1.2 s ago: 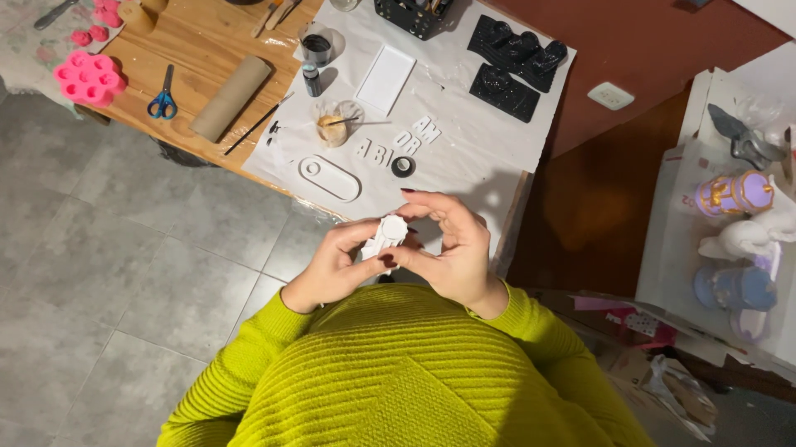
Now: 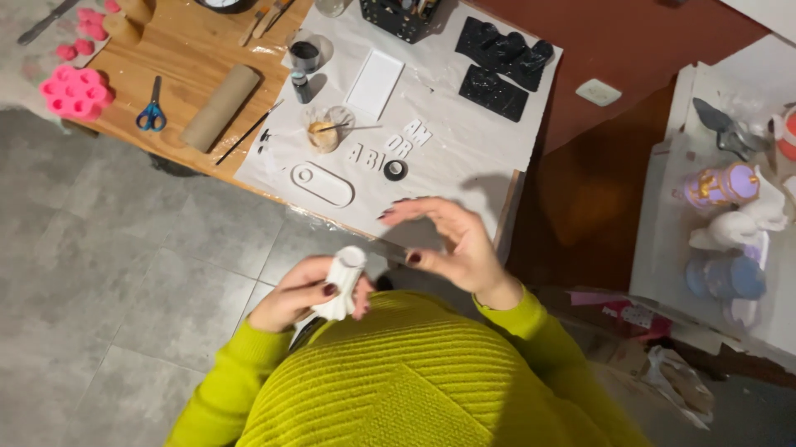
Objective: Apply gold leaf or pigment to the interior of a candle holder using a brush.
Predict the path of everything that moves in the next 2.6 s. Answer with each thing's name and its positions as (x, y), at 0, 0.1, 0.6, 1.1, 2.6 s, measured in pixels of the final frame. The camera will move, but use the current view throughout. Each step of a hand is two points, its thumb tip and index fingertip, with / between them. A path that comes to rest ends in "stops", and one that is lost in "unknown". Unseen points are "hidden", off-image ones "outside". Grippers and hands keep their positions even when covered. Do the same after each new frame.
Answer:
white ribbed candle holder: (341, 283) (313, 290) (257, 296) (237, 269) outside
left hand: (331, 291)/(362, 290) (307, 299)/(338, 293) (249, 302)/(286, 293) (233, 274)/(265, 268) outside
right hand: (406, 259)/(397, 211) (428, 234)/(423, 198) (474, 190)/(472, 179) (449, 133)/(445, 126) outside

